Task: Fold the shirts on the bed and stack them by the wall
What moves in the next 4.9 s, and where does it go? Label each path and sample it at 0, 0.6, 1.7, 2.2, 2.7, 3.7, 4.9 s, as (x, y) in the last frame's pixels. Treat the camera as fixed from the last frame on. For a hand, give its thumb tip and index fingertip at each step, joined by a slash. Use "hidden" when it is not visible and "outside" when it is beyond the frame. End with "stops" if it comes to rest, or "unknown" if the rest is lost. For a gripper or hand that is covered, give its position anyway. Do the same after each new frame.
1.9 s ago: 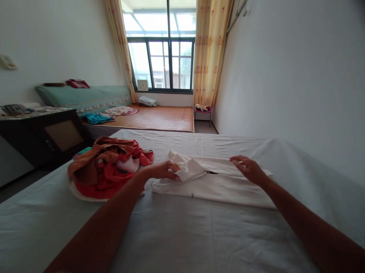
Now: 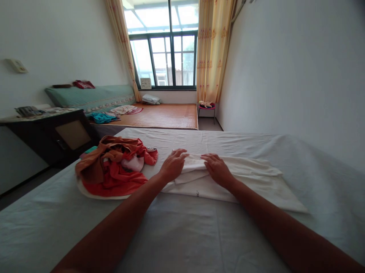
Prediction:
white shirt: (231, 179) (228, 179) (219, 177) (205, 177) (204, 176) (202, 176) (186, 175)
left hand: (184, 163)/(190, 155) (185, 165)/(181, 160) (181, 165)/(179, 159) (180, 166)/(179, 160) (180, 166)/(178, 160) (178, 163)/(181, 159) (182, 168)/(184, 161)
right hand: (205, 165)/(200, 159) (197, 181)/(194, 168) (267, 173)/(274, 178) (232, 166)/(232, 164) (222, 158)/(224, 163) (232, 173)/(231, 167) (190, 172)/(190, 162)

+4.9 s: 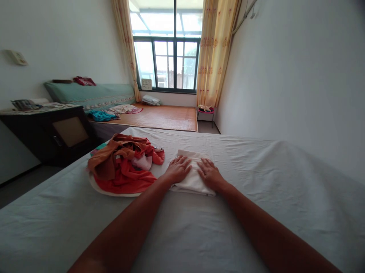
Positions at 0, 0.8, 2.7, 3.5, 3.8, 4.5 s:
white shirt: (193, 174) (239, 157) (295, 176) stops
orange Mickey Mouse T-shirt: (109, 155) hidden hidden (225, 162) (224, 163) (227, 180)
red T-shirt with lettering: (128, 177) (128, 177) (128, 177) (130, 173) (123, 173) (121, 169)
right hand: (198, 171)/(198, 162) (246, 152)/(245, 145) (223, 177)/(217, 173) (233, 162)/(232, 155) (228, 168)/(228, 156) (255, 153)/(250, 152)

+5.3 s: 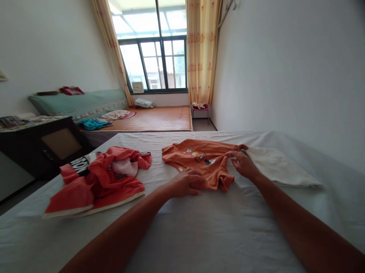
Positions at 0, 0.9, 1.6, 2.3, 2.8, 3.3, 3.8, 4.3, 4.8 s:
orange Mickey Mouse T-shirt: (202, 162) (192, 185) (193, 188) (199, 169) (198, 171) (199, 175) (197, 163) stops
left hand: (202, 193)/(207, 182) (162, 165)/(168, 161) (166, 157)/(164, 150) (169, 139)/(169, 133) (151, 219)/(164, 201) (156, 206)/(158, 203) (165, 160)/(165, 160) (162, 171)/(167, 159) (159, 151)/(160, 148)
right hand: (231, 159)/(225, 155) (233, 169)/(226, 168) (205, 161)/(205, 154) (221, 135)/(224, 130) (251, 195)/(242, 192) (255, 191)/(251, 193) (234, 158)/(236, 155) (236, 165)/(235, 159) (236, 166)/(233, 163)

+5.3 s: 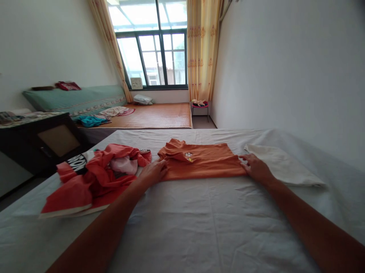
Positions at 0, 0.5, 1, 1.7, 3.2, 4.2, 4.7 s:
left hand: (168, 168)/(167, 169) (179, 173)/(181, 165) (176, 172)/(178, 164) (166, 166)/(167, 152) (174, 170)/(176, 171) (173, 141)/(171, 144) (170, 157)/(167, 157)
right hand: (240, 162)/(237, 157) (228, 170)/(225, 161) (182, 166)/(184, 153) (186, 161)/(181, 162) (204, 153)/(202, 148) (224, 147)/(223, 145) (230, 151)/(231, 150)

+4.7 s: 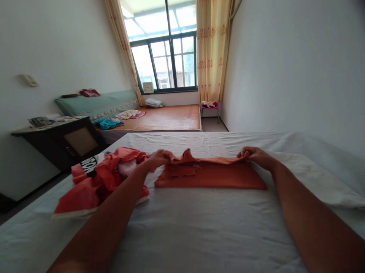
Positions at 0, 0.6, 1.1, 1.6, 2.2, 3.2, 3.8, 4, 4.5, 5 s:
orange Mickey Mouse T-shirt: (210, 171) (207, 175) (207, 176) (205, 178) (206, 178) (202, 179) (191, 183) (170, 184) (153, 186) (174, 181)
left hand: (175, 163)/(172, 163) (173, 171)/(175, 171) (172, 169)/(175, 169) (169, 174)/(167, 178) (180, 171)/(183, 173) (180, 173)/(184, 166) (160, 159)/(166, 156) (157, 158)/(162, 155) (155, 155)/(160, 152) (176, 174)/(178, 164)
right hand: (242, 158)/(243, 157) (248, 158)/(243, 159) (197, 179)/(189, 161) (190, 172)/(190, 175) (188, 176)/(183, 172) (236, 168)/(236, 162) (234, 168)/(237, 167) (196, 157)/(200, 155) (164, 158)/(167, 162) (197, 165)/(203, 160)

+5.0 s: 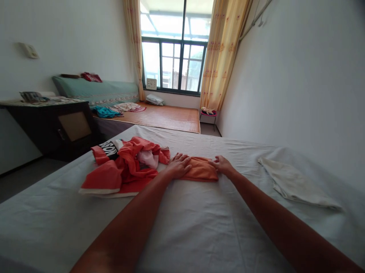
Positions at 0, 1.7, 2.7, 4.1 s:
orange Mickey Mouse T-shirt: (198, 169) (302, 176) (348, 183) (348, 183)
red T-shirt with lettering: (123, 168) (123, 168) (176, 131) (234, 160)
left hand: (191, 166)/(192, 158) (192, 166)/(193, 162) (179, 92)/(177, 93) (200, 149)/(201, 150)
right hand: (209, 161)/(213, 158) (283, 177)/(284, 177) (231, 170)/(226, 170) (270, 158)/(266, 153)

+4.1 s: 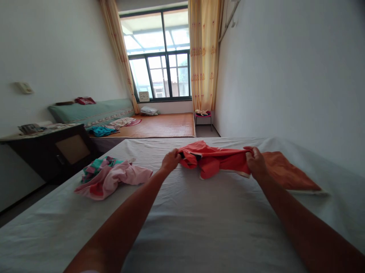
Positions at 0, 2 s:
red T-shirt with lettering: (214, 160) (195, 181)
left hand: (179, 155)/(181, 156) (157, 177)/(161, 174)
right hand: (246, 153)/(243, 149) (251, 175)/(247, 174)

